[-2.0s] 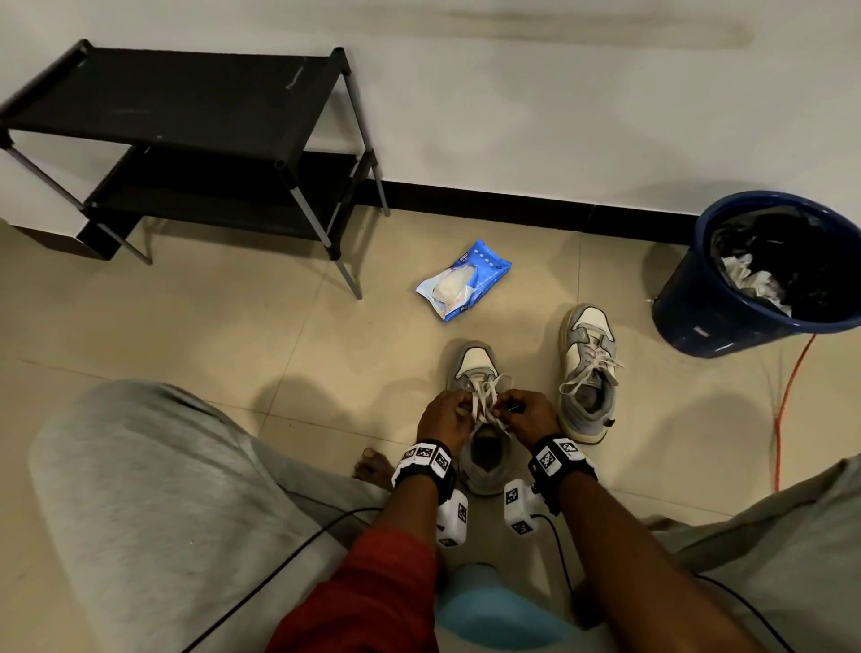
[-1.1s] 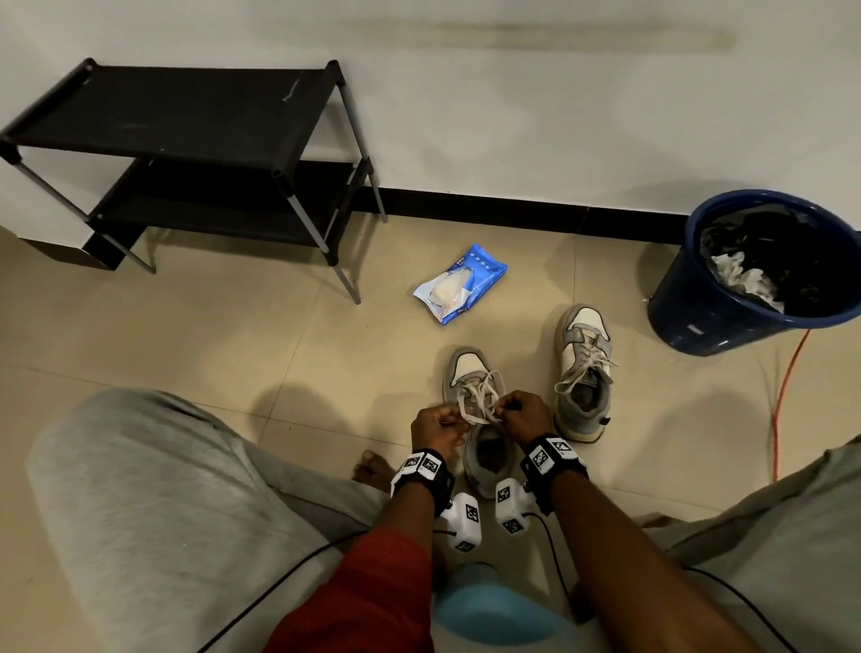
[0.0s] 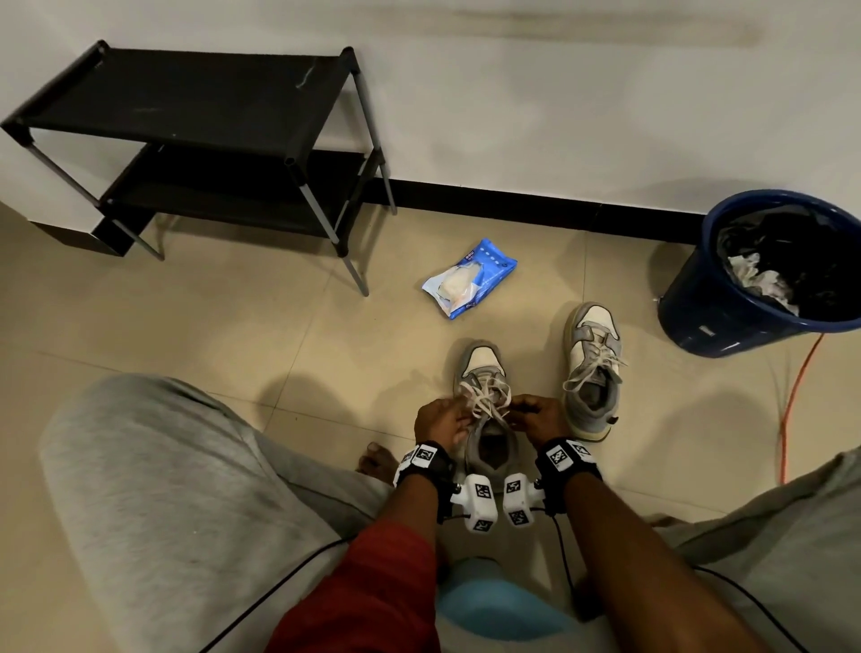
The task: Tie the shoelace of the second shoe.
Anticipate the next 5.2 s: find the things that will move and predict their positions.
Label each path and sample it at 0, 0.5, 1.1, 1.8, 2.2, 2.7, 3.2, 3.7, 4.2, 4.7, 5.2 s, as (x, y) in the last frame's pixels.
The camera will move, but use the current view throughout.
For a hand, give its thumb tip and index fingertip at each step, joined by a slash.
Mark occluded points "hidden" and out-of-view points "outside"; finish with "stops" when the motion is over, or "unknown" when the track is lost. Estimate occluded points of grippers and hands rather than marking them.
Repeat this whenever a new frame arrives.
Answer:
left hand: (467, 401)/(469, 406) (445, 399)/(460, 404) (452, 408)/(457, 404) (458, 396)/(455, 413) (476, 414)/(467, 417) (462, 404)/(462, 430) (474, 415)/(474, 419) (472, 411)/(465, 410) (450, 398)/(449, 414) (465, 409)/(463, 409) (444, 397)/(445, 402)
right hand: (504, 418)/(501, 407) (524, 407)/(520, 402) (520, 406)/(517, 405) (514, 400)/(513, 411) (513, 416)/(510, 413) (533, 384)/(540, 415) (504, 394)/(520, 426) (513, 403)/(513, 403) (532, 392)/(530, 413) (515, 412)/(515, 416) (549, 398)/(541, 397)

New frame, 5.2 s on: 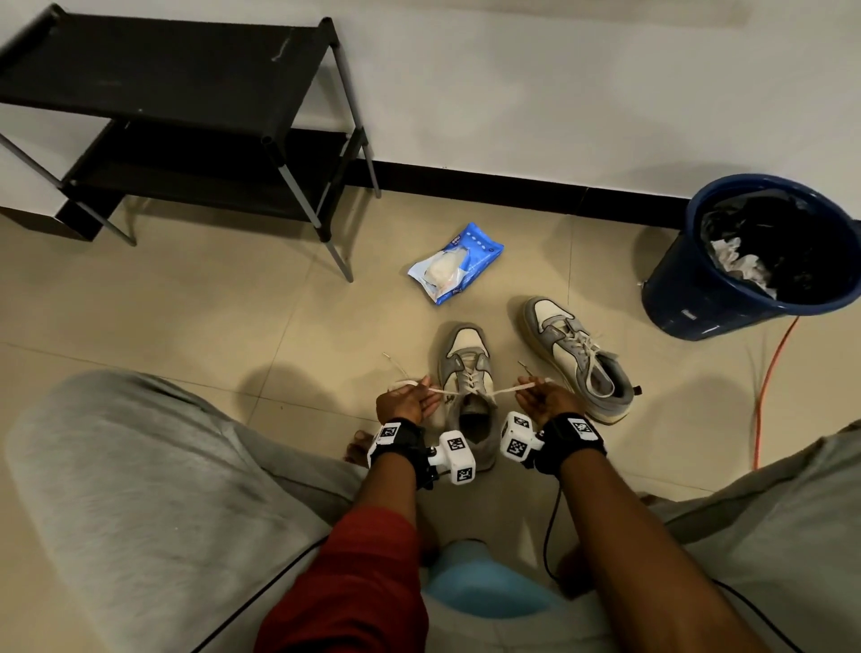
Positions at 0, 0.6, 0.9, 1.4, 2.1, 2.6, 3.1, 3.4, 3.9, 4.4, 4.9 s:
grey and white sneaker: (468, 393) (473, 392) (479, 385) (473, 385) (470, 378) (465, 375) (473, 381) (473, 383) (481, 393) (489, 397) (489, 393)
left hand: (431, 384)/(432, 388) (482, 372)/(481, 372) (471, 358)/(454, 353) (433, 353)/(432, 359) (472, 380)/(463, 394) (446, 365)/(450, 366) (454, 347)/(454, 349) (466, 386)/(459, 379) (465, 408)/(459, 409) (485, 393)/(486, 395) (477, 384)/(466, 392)
right hand: (535, 383)/(528, 383) (484, 341)/(475, 344) (497, 388)/(492, 390) (524, 356)/(519, 349) (481, 372)/(499, 393) (504, 359)/(502, 360) (491, 358)/(488, 364) (492, 377)/(494, 367) (498, 390)/(500, 380) (484, 371)/(485, 369) (475, 374)/(469, 371)

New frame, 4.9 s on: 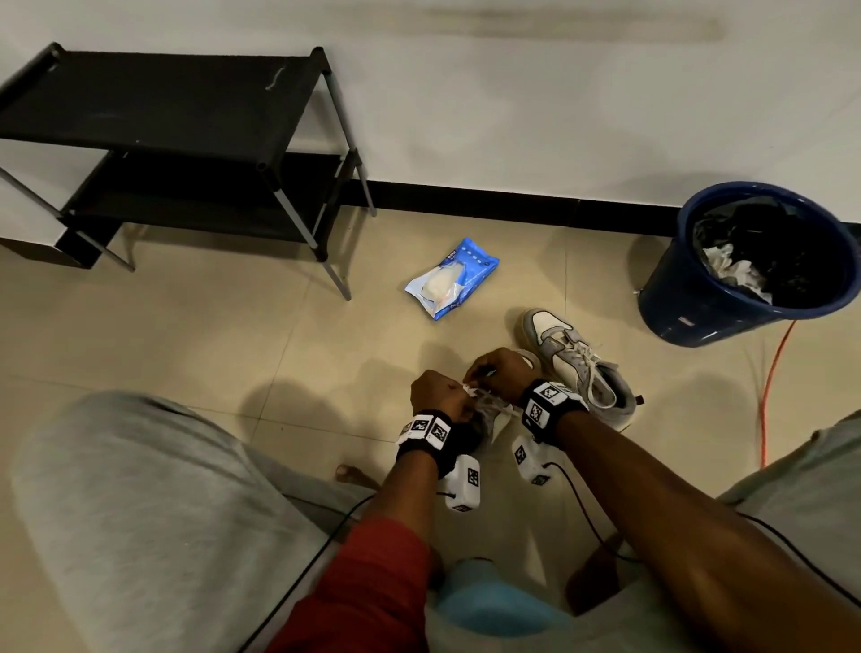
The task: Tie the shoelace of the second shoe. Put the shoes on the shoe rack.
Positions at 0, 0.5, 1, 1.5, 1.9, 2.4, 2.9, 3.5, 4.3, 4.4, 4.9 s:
grey and white sneaker: (491, 408) (489, 410) (502, 397) (493, 411) (495, 408) (492, 389) (502, 368) (501, 370) (510, 333) (514, 300) outside
grey and white sneaker: (580, 365) (580, 365) (580, 365) (580, 365) (580, 365) (580, 365) (574, 367) (554, 374) (570, 335) (581, 310) outside
left hand: (478, 398)/(468, 407) (466, 392)/(471, 395) (486, 403)/(491, 405) (469, 406)/(467, 407) (468, 402)/(461, 403) (472, 406)/(462, 413) (494, 393)/(474, 379) (517, 427)/(510, 408) (517, 382)/(515, 355) (526, 349)/(524, 326) outside
right hand: (476, 389)/(470, 386) (480, 390)/(476, 390) (497, 408)/(503, 411) (519, 407)/(525, 415) (521, 409)/(524, 410) (481, 420)/(505, 393) (598, 376)/(615, 385) (544, 422)/(550, 414) (577, 361)/(577, 353) (594, 331)/(590, 324) outside

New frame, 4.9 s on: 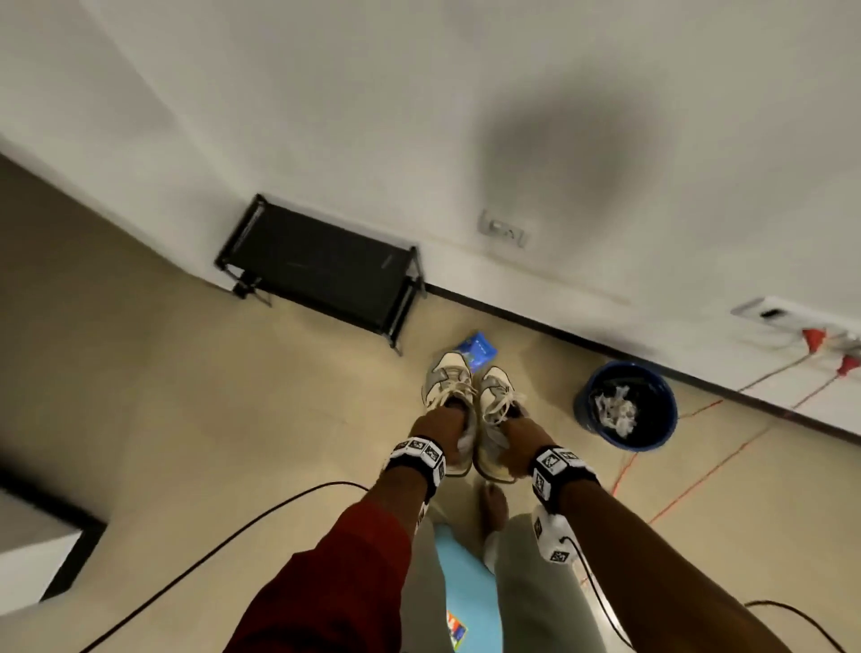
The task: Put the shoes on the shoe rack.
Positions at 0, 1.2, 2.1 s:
grey and white sneaker: (451, 404) (117, 307) (281, 232)
grey and white sneaker: (498, 417) (200, 311) (310, 236)
left hand: (467, 445)/(463, 421) (124, 352)/(131, 343) (258, 261)/(265, 264)
right hand: (502, 452)/(501, 435) (182, 350)/(204, 350) (293, 275)/(296, 270)

